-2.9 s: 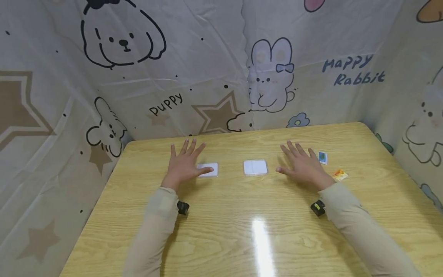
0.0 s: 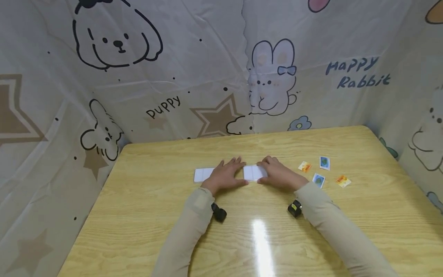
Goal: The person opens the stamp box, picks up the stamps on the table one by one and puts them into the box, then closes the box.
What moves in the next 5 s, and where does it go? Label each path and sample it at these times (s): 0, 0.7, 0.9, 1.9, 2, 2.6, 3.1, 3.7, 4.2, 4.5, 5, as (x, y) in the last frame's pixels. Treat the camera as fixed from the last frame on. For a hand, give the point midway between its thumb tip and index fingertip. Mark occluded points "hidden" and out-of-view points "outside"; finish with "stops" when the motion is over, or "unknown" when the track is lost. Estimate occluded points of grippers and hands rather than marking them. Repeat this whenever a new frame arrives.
clear plastic box lid: (255, 172) (256, 175) (257, 182) (260, 208) stops
right hand: (256, 171) (260, 173) (262, 180) (263, 205) (264, 206) (265, 207) (276, 188) (291, 180) (285, 175) (278, 173) (265, 170)

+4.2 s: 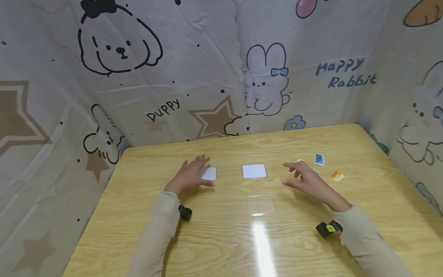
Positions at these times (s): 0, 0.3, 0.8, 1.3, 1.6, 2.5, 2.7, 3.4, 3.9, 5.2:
clear plastic box lid: (208, 174) (208, 174) (208, 174) (208, 174) (208, 174) (205, 175) (205, 175) (205, 175) (205, 178) (206, 212)
left hand: (212, 170) (200, 173) stops
right hand: (281, 171) (275, 170) (262, 167) (238, 165) (224, 167) (210, 174) (210, 175) (210, 174) (210, 178) (213, 209)

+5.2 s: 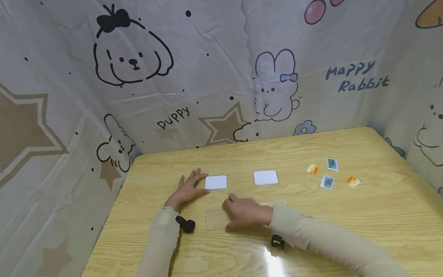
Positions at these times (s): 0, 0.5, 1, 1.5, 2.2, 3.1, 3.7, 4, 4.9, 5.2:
right hand: (224, 216) (224, 218) (229, 200) (252, 180) (289, 162) (320, 164) (325, 174) (325, 177) (325, 180) (324, 181)

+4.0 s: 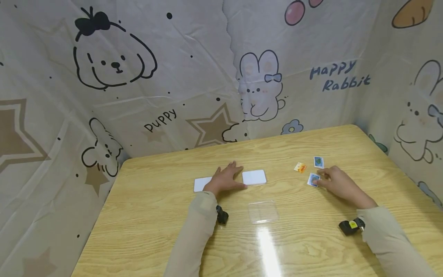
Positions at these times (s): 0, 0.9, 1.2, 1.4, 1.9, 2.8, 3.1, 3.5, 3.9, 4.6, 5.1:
blue-green stamp: (314, 180) (314, 181) (313, 181) (313, 181) (305, 178) (269, 174) (259, 175) (254, 176) (251, 177) stops
right hand: (312, 175) (312, 178) (311, 179) (311, 178) (303, 175) (268, 171) (259, 172) (253, 173) (250, 174) (248, 174) (262, 168)

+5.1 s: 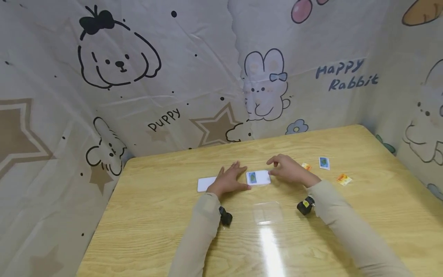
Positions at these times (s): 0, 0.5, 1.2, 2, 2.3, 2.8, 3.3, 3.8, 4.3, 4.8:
blue-green stamp: (325, 163) (325, 163) (325, 163) (324, 162) (325, 163) (319, 160) (301, 163) (284, 168) (268, 174) (265, 175)
right hand: (266, 168) (294, 159) (313, 157) (321, 161) (320, 162) (314, 160) (297, 163) (281, 168) (265, 173) (263, 174)

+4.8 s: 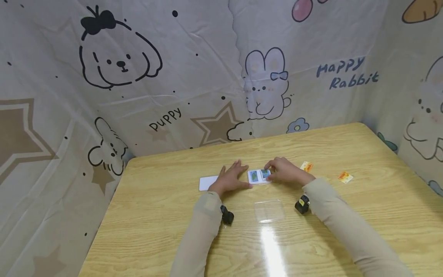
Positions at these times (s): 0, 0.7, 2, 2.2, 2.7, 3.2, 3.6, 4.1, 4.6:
right hand: (264, 173) (263, 174) (293, 161) (295, 160) (303, 162) (304, 165) (303, 165) (302, 166) (298, 167)

